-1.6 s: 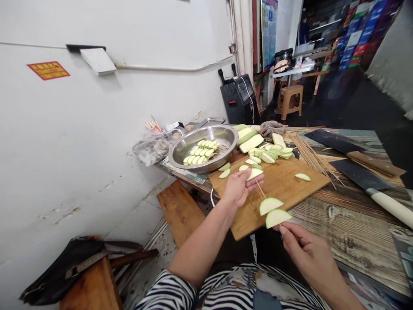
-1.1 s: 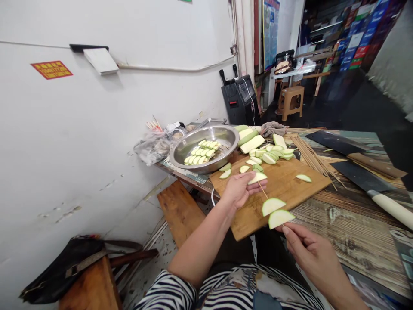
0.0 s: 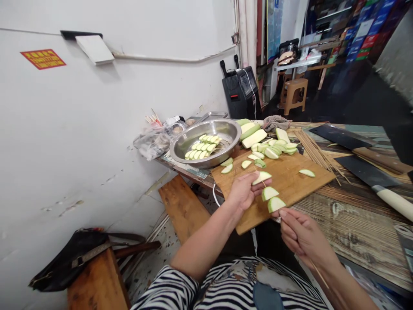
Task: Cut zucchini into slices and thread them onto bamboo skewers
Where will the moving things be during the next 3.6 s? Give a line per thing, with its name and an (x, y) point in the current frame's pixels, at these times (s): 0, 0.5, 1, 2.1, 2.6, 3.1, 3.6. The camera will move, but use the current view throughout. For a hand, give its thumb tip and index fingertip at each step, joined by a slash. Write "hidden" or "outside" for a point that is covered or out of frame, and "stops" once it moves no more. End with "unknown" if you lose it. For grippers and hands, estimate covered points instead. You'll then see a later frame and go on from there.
bamboo skewer with zucchini slices: (272, 198) (274, 196) (274, 195) (309, 190) (303, 192) (296, 193) (290, 194)
half-moon zucchini slice: (262, 177) (268, 181) (269, 183) (304, 178) (298, 180) (291, 182) (283, 182)
left hand: (258, 172)/(261, 173) (265, 177)/(270, 178) (266, 178)/(271, 179) (267, 162)/(260, 164) (269, 166)/(259, 158) (269, 169)/(269, 163) (246, 170)/(251, 171)
right hand: (280, 210)/(271, 217) (280, 213)/(275, 213) (285, 225)/(276, 225) (317, 225)/(306, 219) (313, 226)/(301, 220) (309, 229)/(298, 225) (303, 229)/(295, 227)

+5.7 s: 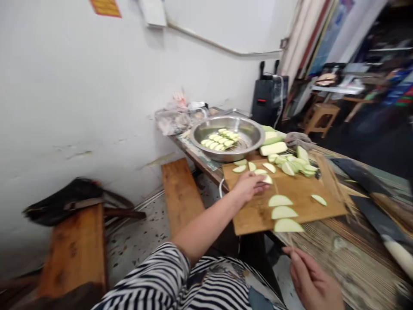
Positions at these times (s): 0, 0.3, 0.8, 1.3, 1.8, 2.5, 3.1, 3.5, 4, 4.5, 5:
left hand: (269, 174)/(259, 173) (267, 175)/(259, 175) (266, 176)/(265, 174) (266, 176)/(267, 174) (267, 176)/(267, 174) (268, 176)/(266, 174) (270, 172)/(271, 174) (270, 172)/(271, 175) (268, 172)/(270, 175) (271, 175)/(272, 177) (271, 176)/(273, 179)
right hand: (293, 261)/(287, 253) (289, 256)/(281, 253) (288, 257)/(281, 252) (289, 255)/(282, 251) (289, 256)/(281, 251) (287, 255)/(280, 250) (289, 251)/(280, 243) (289, 253)/(282, 248) (288, 253)/(284, 244) (287, 249)/(281, 242) (286, 249)/(281, 241)

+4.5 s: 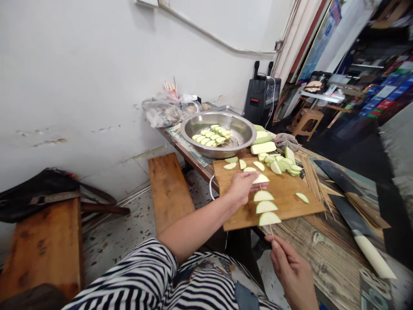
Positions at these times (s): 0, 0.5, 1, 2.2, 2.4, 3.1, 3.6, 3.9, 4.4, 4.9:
left hand: (259, 172)/(260, 175) (260, 174)/(261, 177) (258, 175)/(261, 178) (263, 176)/(263, 178) (264, 175)/(264, 179) (265, 174)/(263, 178) (265, 180)/(265, 180) (264, 183)/(263, 181) (262, 184)/(262, 180) (261, 185)/(261, 180)
right hand: (271, 243)/(265, 237) (269, 243)/(265, 236) (272, 238)/(263, 238) (267, 241)/(264, 233) (269, 238)/(262, 235) (273, 238)/(268, 229) (274, 238)/(269, 229) (271, 240)/(266, 233) (271, 239)/(266, 231) (272, 238)/(263, 234)

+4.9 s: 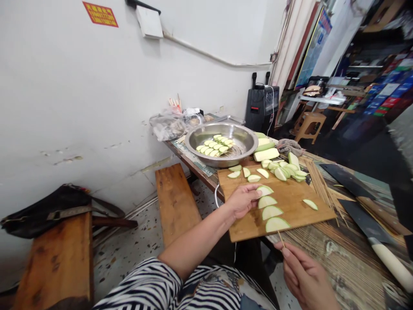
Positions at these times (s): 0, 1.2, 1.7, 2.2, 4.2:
bamboo skewer with zucchini slices: (272, 213) (274, 237) (305, 201) stops
half-moon zucchini slice: (267, 201) (262, 227) (301, 194) stops
half-moon zucchini slice: (265, 190) (240, 206) (231, 181) hidden (218, 182)
left hand: (266, 193)/(266, 188) (247, 205)/(246, 207) (233, 178)/(234, 178) (239, 179)/(242, 172) (226, 177)/(231, 169)
right hand: (281, 249)/(272, 245) (314, 272)/(302, 280) (313, 224)/(311, 221) (287, 230)/(286, 217) (228, 180)/(229, 175)

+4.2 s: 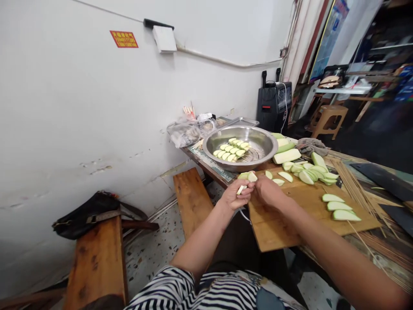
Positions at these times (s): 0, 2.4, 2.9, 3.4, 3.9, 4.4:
bamboo skewer with zucchini slices: (339, 207) (339, 207) (339, 207) (339, 207) (341, 208) (369, 236)
half-moon zucchini slice: (332, 198) (332, 198) (332, 198) (332, 198) (334, 200) (366, 219)
half-moon zucchini slice: hidden hidden hidden (289, 176) (309, 182) (297, 199)
left hand: (250, 184)/(254, 175) (269, 183)/(280, 179) (269, 184)/(270, 182) (291, 175)/(290, 172) (306, 183)/(308, 181) (297, 201)/(299, 200)

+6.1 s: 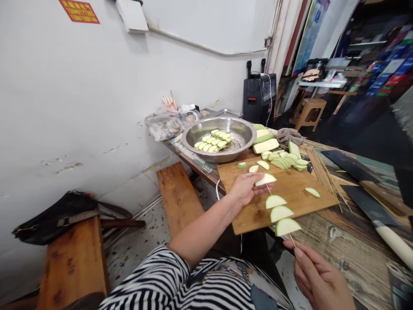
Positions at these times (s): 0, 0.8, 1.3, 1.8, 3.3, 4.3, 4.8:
bamboo skewer with zucchini slices: (281, 214) (281, 214) (283, 216) (281, 214) (253, 143) (220, 136) (220, 136)
half-moon zucchini slice: (276, 201) (277, 202) (279, 204) (278, 202) (247, 140) hidden hidden
half-moon zucchini slice: (266, 179) (272, 183) (277, 187) (275, 187) (235, 133) hidden hidden
left hand: (264, 176)/(268, 176) (270, 178)/(272, 179) (275, 182)/(276, 183) (274, 182)/(275, 183) (239, 183)/(244, 179) (241, 187)/(245, 186) (252, 183)/(253, 183)
right hand: (295, 251)/(284, 242) (287, 244)/(280, 239) (287, 246)/(277, 244) (287, 243)/(277, 242) (262, 153)/(262, 156) (321, 162)/(325, 161) unknown

